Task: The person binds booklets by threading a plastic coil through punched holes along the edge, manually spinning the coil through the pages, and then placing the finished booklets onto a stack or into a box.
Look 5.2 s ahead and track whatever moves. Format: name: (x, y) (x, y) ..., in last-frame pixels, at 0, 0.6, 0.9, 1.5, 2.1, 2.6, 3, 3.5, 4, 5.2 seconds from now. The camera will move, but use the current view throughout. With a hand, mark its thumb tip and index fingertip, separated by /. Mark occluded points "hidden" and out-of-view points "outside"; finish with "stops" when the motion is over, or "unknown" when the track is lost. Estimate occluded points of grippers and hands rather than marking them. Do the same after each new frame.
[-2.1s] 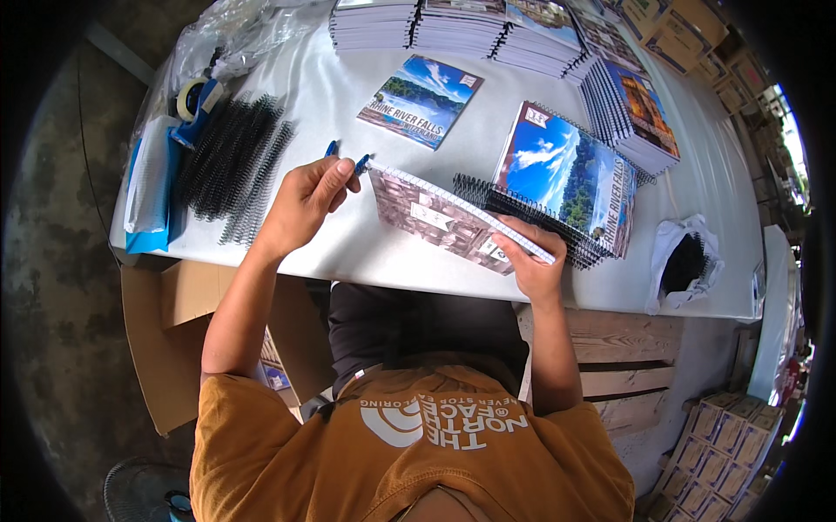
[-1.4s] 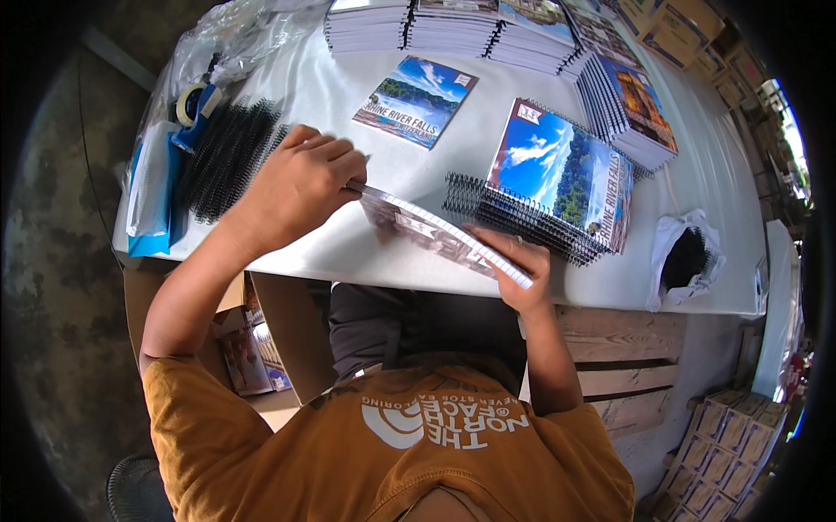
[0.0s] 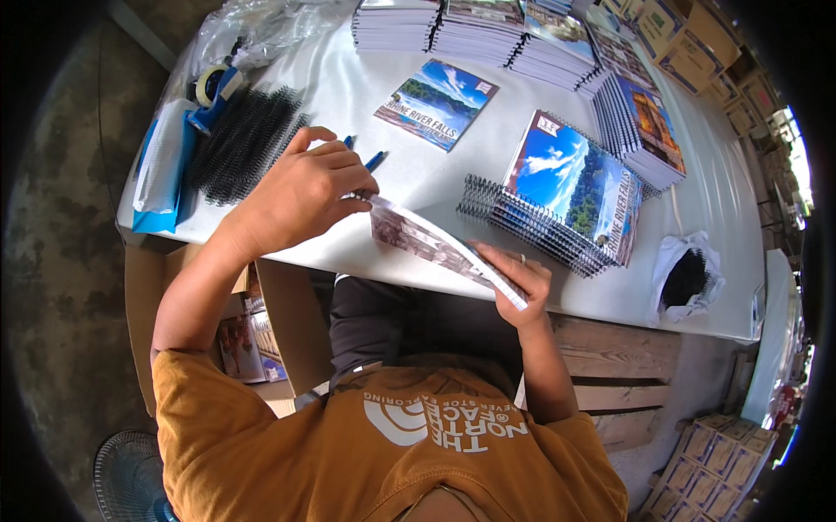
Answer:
Rhine River Falls booklet: (441, 248) (430, 253) (445, 261) (433, 264) (423, 264) (396, 249) (399, 239) (372, 201) (380, 260) (576, 177)
Rhine River Falls booklet: (438, 104) (438, 104) (438, 104) (438, 104) (438, 104) (438, 104) (438, 104) (438, 104) (438, 104) (458, 102)
black spiral coil: (359, 197) (324, 178) (338, 181) (344, 202) (361, 212) (359, 229) (372, 213) (372, 197) (377, 215) (594, 135)
left hand: (361, 203)/(366, 174) (394, 275)/(345, 180) (400, 300)/(361, 209) (393, 308)/(350, 214) (420, 309)/(369, 205) (439, 305)/(420, 240) (436, 338)/(426, 249) (423, 311)/(357, 211) (350, 222)/(354, 208) (447, 105)/(447, 89)
right hand: (483, 268)/(481, 244) (463, 279)/(467, 256) (463, 280)/(469, 256) (448, 281)/(449, 255) (442, 270)/(439, 246) (425, 273)/(426, 245) (421, 273)/(421, 235) (372, 319)/(373, 220) (372, 232)/(387, 218) (625, 244)/(640, 244)

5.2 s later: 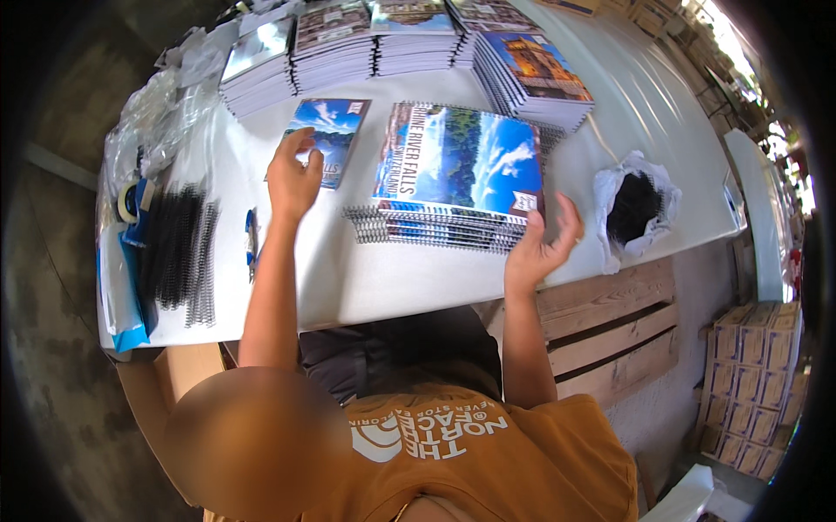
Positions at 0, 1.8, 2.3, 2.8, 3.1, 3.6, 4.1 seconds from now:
Rhine River Falls booklet: (324, 140) (330, 291) (307, 283) (320, 266) (318, 268) (315, 273) (308, 281)
black spiral coil: hidden hidden hidden (198, 266) (217, 277) (234, 262) (231, 265)
black spiral coil: hidden hidden hidden hidden (172, 270) (202, 299) (202, 299)
left hand: (314, 148)/(310, 132) (264, 289)/(260, 273) (184, 239)/(178, 239) (191, 245)/(187, 239) (232, 267)/(244, 256) (234, 250)/(245, 274) (244, 261)/(236, 245)
right hand: (534, 208)/(553, 199) (376, 294)/(363, 279) (376, 275)/(365, 254) (386, 261)/(378, 236) (386, 262)/(375, 242) (383, 269)/(371, 251) (378, 276)/(367, 257)

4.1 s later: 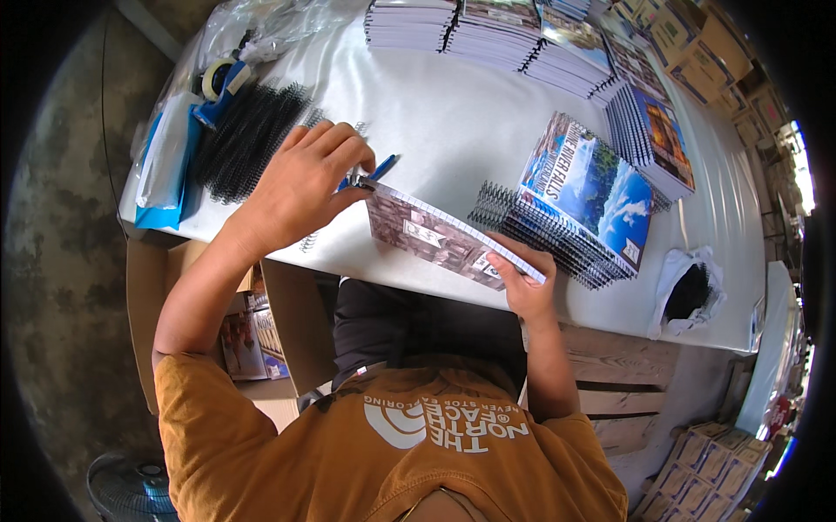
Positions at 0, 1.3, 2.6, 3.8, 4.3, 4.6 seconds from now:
Rhine River Falls booklet: (447, 235) (412, 270) (360, 240) (394, 267) (561, 99) (583, 186)
black spiral coil: (353, 180) (331, 206) (355, 239) (384, 221) (466, 133) (565, 238)
left hand: (369, 183)/(369, 162) (400, 325)/(383, 256) (435, 352)/(437, 305) (361, 227)/(359, 212) (548, 104)/(542, 88) (598, 295)/(616, 250)
right hand: (489, 258)/(487, 236) (443, 290)/(444, 268) (413, 281)/(410, 250) (379, 239)/(392, 225) (699, 262)/(717, 255) (617, 256)/(624, 238)

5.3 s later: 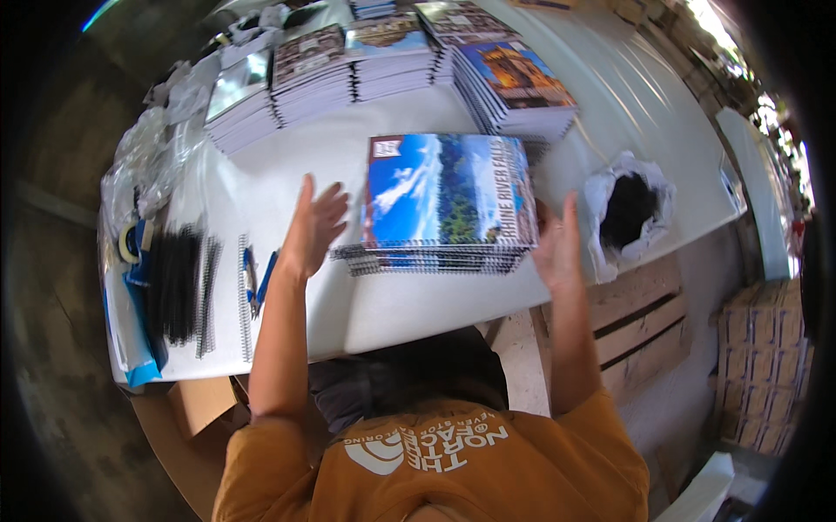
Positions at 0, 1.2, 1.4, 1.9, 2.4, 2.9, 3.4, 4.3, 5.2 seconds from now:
left hand: (304, 180)/(342, 188) (266, 150)/(222, 139) (268, 146)/(226, 139) (263, 140)/(226, 142) (262, 141)/(223, 141) (261, 141)/(226, 143) (260, 142)/(225, 145) (228, 169)/(211, 166) (258, 442)/(257, 441)
right hand: (570, 194)/(524, 195) (374, 96)/(373, 111) (349, 100)/(346, 114) (331, 109)/(322, 119) (338, 103)/(332, 119) (402, 48)/(381, 105) (411, 45)/(418, 72) (468, 88)/(468, 56) (341, 328)/(328, 294)

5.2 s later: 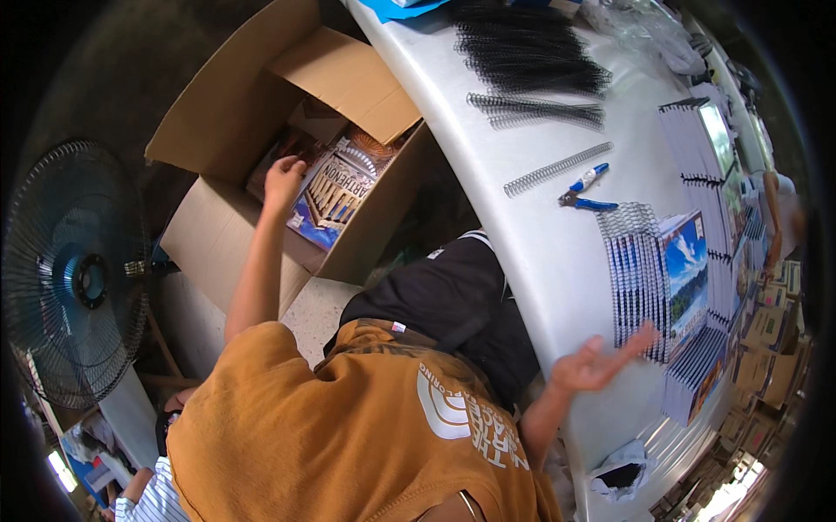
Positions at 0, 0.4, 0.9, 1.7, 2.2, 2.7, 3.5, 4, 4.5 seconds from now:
bundle of unbound booklets with reddish tower cover: (278, 167) (284, 175) (287, 173) (285, 173) (288, 175) (295, 172) (304, 170) stops
left hand: (301, 160)/(297, 156) (277, 156)/(266, 151) (282, 165)/(278, 167) (280, 171)/(276, 172) (284, 175)/(274, 176) (294, 174)/(276, 166) (300, 178)/(291, 172) (310, 175)/(287, 160) (299, 184)/(287, 166)
right hand: (604, 333)/(644, 330) (540, 358)/(538, 339) (599, 410)/(586, 390) (599, 403)/(589, 387) (600, 402)/(586, 386) (601, 401)/(585, 387) (605, 404)/(586, 396) stops

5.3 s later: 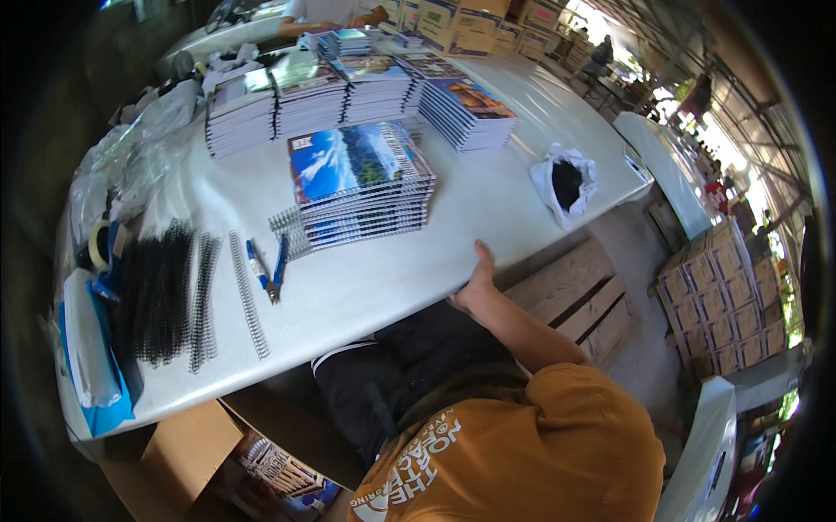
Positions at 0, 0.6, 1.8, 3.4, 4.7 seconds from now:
bundle of unbound booklets with reddish tower cover: (248, 493) (253, 497) (282, 499) (272, 486) (265, 509)
left hand: (262, 434)/(234, 431) (262, 447)/(241, 447) (281, 507)/(279, 511) (276, 488)/(268, 495) (257, 517)/outside
right hand: (478, 237)/(457, 242) (480, 234)/(461, 240) (482, 223)/(467, 235) (481, 215)/(489, 246) (484, 225)/(466, 237)

